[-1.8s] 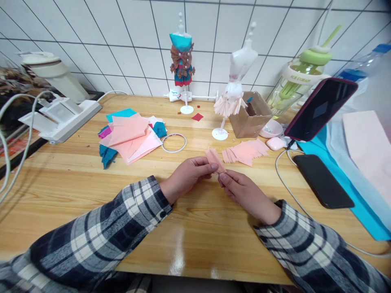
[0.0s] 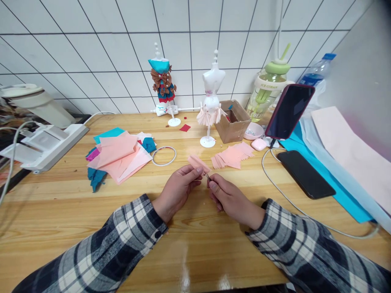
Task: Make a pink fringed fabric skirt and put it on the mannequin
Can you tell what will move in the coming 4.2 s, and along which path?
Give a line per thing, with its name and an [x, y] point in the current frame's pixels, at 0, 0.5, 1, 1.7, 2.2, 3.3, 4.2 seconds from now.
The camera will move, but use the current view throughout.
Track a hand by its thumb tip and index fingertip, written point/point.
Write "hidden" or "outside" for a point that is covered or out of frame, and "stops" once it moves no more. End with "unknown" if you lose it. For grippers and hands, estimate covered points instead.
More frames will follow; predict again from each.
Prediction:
black thread snips: [209, 179] [210, 181] [210, 183] [211, 184] [209, 182] [210, 187] [211, 183]

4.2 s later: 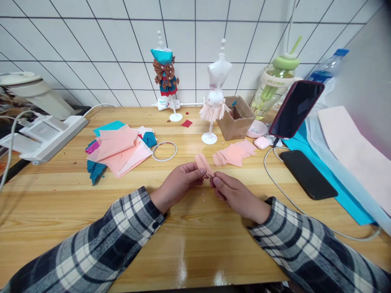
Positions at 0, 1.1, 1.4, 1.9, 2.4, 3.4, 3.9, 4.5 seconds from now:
black thread snips: [211, 180] [215, 190] [217, 192] [216, 192] [211, 177] [212, 180] [212, 179] [217, 193]
right hand: [213, 177]/[215, 190] [210, 180]/[210, 188] [210, 179]/[210, 187] [210, 179]/[208, 185] [211, 179]/[214, 191] [212, 179]/[216, 193] [212, 178]/[217, 191] [210, 179]/[211, 188]

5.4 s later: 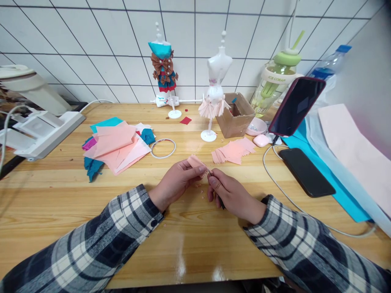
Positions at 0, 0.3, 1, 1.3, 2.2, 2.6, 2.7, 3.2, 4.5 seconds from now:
pink fringed fabric strip: [196, 163] [196, 163] [195, 161] [197, 164] [199, 166] [199, 166] [199, 167] [200, 167] [181, 152]
black thread snips: [216, 190] [215, 190] [210, 176] [211, 176] [209, 179] [209, 179] [209, 179] [210, 181] [213, 161]
left hand: [205, 168]/[204, 172] [206, 169]/[204, 173] [205, 167]/[201, 170] [207, 172]/[204, 174] [210, 175]/[205, 178] [209, 174]/[205, 178] [209, 174]/[204, 178] [209, 176]/[205, 180] [190, 156]/[190, 160]
right hand: [209, 177]/[208, 185] [207, 179]/[208, 186] [210, 177]/[212, 186] [214, 174]/[215, 187] [212, 177]/[218, 191] [212, 176]/[217, 191] [212, 177]/[217, 191] [212, 178]/[218, 191] [215, 178]/[208, 170]

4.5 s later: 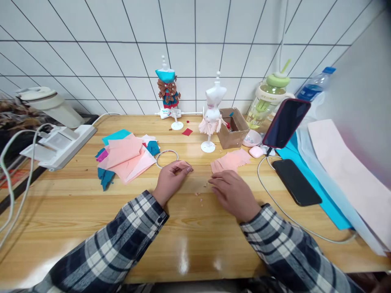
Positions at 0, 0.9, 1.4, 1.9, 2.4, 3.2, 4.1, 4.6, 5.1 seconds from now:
pink fringed fabric strip: [184, 164] [177, 162] stops
black thread snips: [210, 182] [227, 187] stops
white mannequin with pink skirt: [213, 114] [213, 114] [213, 114] [213, 114] [213, 114] [195, 132] [198, 122] [198, 116] [198, 116]
left hand: [191, 169]/[191, 171] [186, 164]/[185, 168] [187, 163]/[186, 167] [185, 162]/[184, 167] stops
right hand: [213, 189]/[208, 181] [193, 219]/[188, 220] [199, 190]/[196, 189] [215, 108]/[214, 107] [231, 116]/[227, 112] [210, 148]/[211, 149] [204, 147]/[203, 138] [204, 222]/[196, 210] [203, 210]/[201, 213]

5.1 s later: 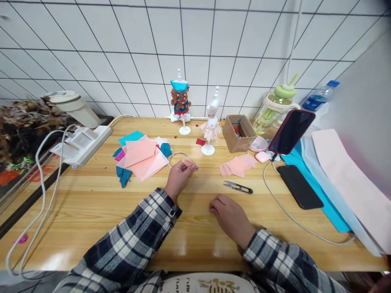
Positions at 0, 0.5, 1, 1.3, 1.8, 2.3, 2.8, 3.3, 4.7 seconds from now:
pink fringed fabric strip: [190, 164] [187, 162] [188, 161] [187, 162] [190, 165] [198, 178] [206, 176] [213, 175] [243, 167]
black thread snips: [238, 187] [238, 187] [238, 187] [238, 187] [238, 187] [238, 187] [238, 187] [238, 187] [242, 196]
left hand: [196, 164]/[195, 169] [193, 163]/[191, 167] [194, 163]/[193, 167] [197, 166]/[194, 168] [199, 168]/[194, 169] [205, 180]/[197, 179] [202, 174]/[199, 177] [200, 173]/[196, 175] [186, 167]/[184, 167]
right hand: [213, 208]/[211, 211] [182, 227]/[184, 228] [239, 140]/[233, 142] [243, 127]/[245, 117] [221, 168]/[219, 163] [203, 180]/[204, 178] [212, 177]/[210, 173] [229, 171]/[233, 173] [240, 191]/[243, 192]

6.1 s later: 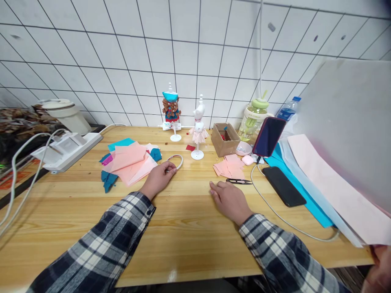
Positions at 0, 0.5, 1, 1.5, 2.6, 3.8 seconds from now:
thin white tape roll: [175, 163] [174, 163] [176, 163] [177, 162] [192, 174] [189, 178]
left hand: [177, 169]/[175, 170] [176, 170]/[175, 171] [176, 170]/[176, 171] [175, 168]/[178, 170] [194, 186]/[196, 180] [195, 190]/[198, 188]
right hand: [213, 190]/[211, 184] [210, 182]/[210, 184] [227, 131]/[226, 130] [224, 166]/[220, 156] [198, 184]/[201, 166] [201, 182]/[199, 178]

